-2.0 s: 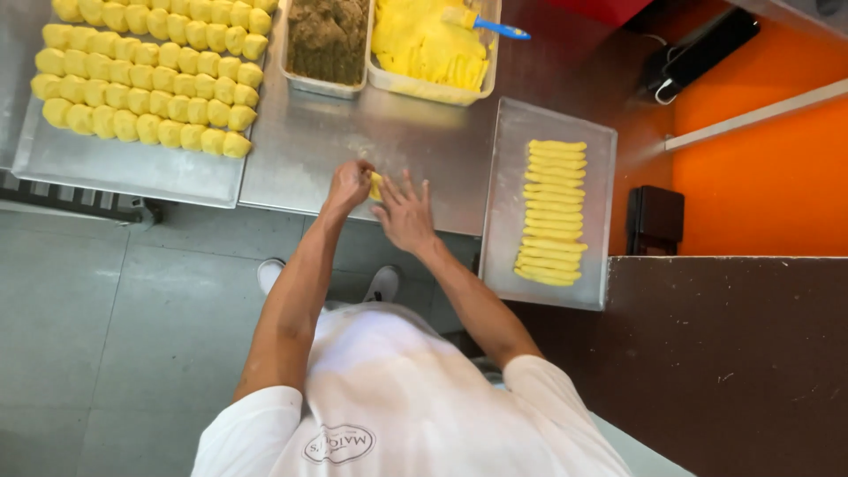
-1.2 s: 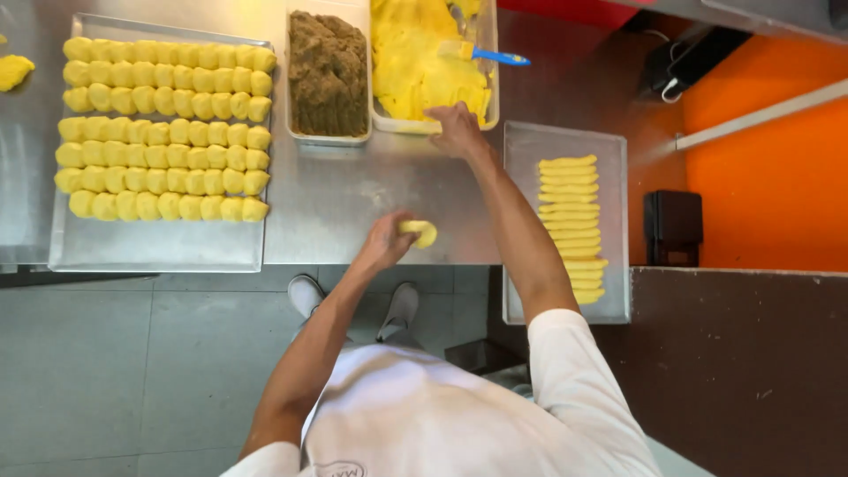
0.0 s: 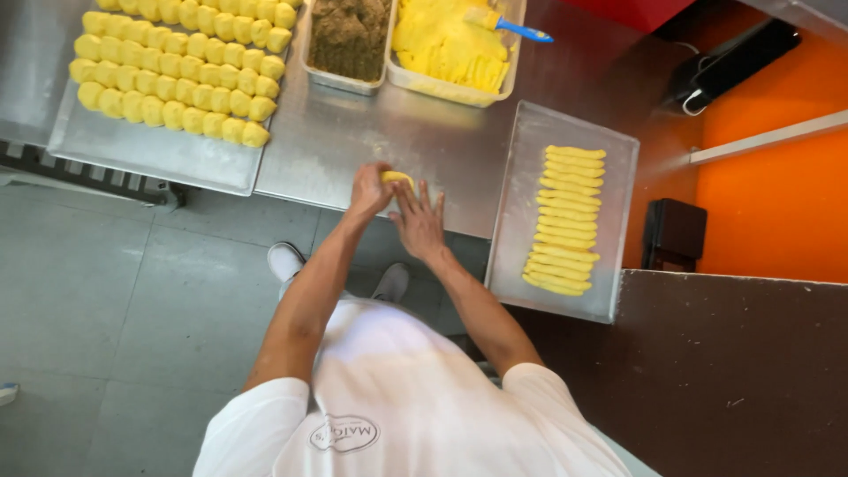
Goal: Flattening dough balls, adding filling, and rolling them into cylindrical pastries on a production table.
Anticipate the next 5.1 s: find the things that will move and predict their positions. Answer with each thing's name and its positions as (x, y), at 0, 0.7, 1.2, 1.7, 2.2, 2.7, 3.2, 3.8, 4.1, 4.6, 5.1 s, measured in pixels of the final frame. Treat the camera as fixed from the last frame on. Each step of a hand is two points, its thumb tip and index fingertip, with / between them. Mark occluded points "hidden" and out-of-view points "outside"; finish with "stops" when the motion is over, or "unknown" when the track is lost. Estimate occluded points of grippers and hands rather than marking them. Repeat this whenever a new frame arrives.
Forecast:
yellow dough piece: (398, 182) (375, 179) (364, 180) (368, 179) (377, 184) (373, 179) (364, 179) (358, 169) (358, 169) (352, 161) (366, 167)
left hand: (393, 182)/(390, 169) (332, 173)/(333, 165) (322, 180)/(316, 164) (317, 175)/(303, 148) (362, 165)/(366, 147) (362, 171)/(357, 158) (345, 120)/(325, 112) (321, 108)/(301, 67) (317, 104)/(301, 69) (285, 93)/(282, 75) (250, 249)/(230, 218)
right hand: (388, 214)/(395, 186) (326, 194)/(337, 171) (361, 206)/(370, 179) (322, 193)/(349, 170) (292, 198)/(299, 184) (359, 171)/(375, 157) (348, 145)/(366, 118) (325, 87)/(320, 45) (321, 83)/(318, 67) (353, 142)/(336, 111) (365, 185)/(351, 159)

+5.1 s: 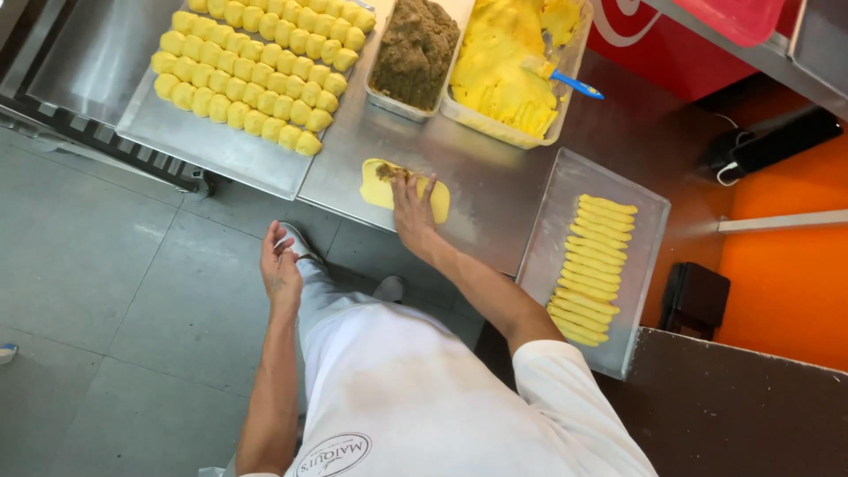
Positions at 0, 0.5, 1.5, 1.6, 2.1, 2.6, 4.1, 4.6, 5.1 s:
left hand: (288, 256)/(275, 224) (310, 229)/(319, 202) (224, 82)/(235, 65) (213, 97)/(223, 80) (308, 184)/(318, 170) (247, 118)/(263, 113) (361, 183)/(377, 172) (311, 190)/(321, 176) (328, 160)/(342, 151)
right hand: (404, 209)/(395, 183) (443, 218)/(424, 197) (395, 117)/(390, 104) (391, 114)/(387, 102) (382, 188)/(402, 163) (362, 168)/(396, 163) (416, 217)/(425, 192) (371, 200)/(390, 176) (333, 176)/(356, 160)

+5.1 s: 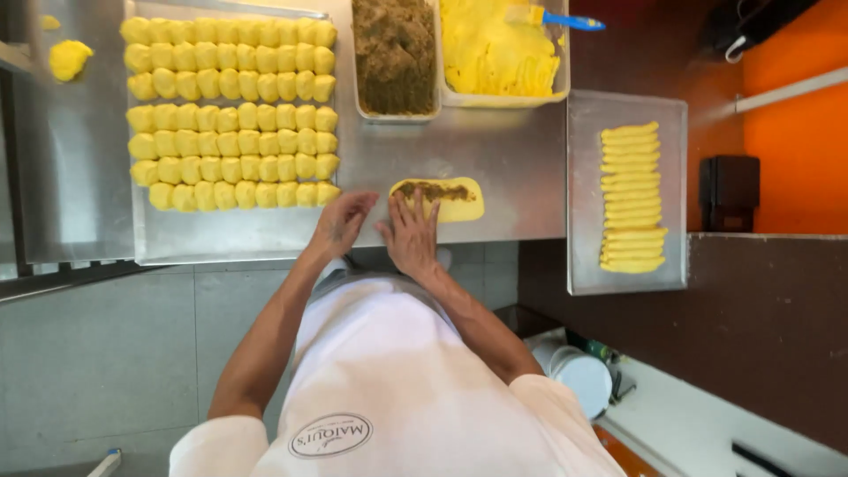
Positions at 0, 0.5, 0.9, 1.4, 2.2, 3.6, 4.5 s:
yellow dough piece: (436, 200) (435, 205) (437, 198) (435, 202) (439, 196) (462, 216) (605, 191)
left hand: (364, 211)/(374, 196) (373, 197)/(382, 185) (411, 173)/(402, 156) (454, 239)/(434, 215) (434, 205)/(403, 181) (475, 260)/(467, 236) (618, 196)/(623, 186)
right hand: (376, 225)/(390, 198) (417, 228)/(426, 200) (462, 222)/(484, 190) (511, 234)/(508, 212) (483, 174)/(482, 150) (507, 228)/(491, 210) (656, 191)/(658, 173)

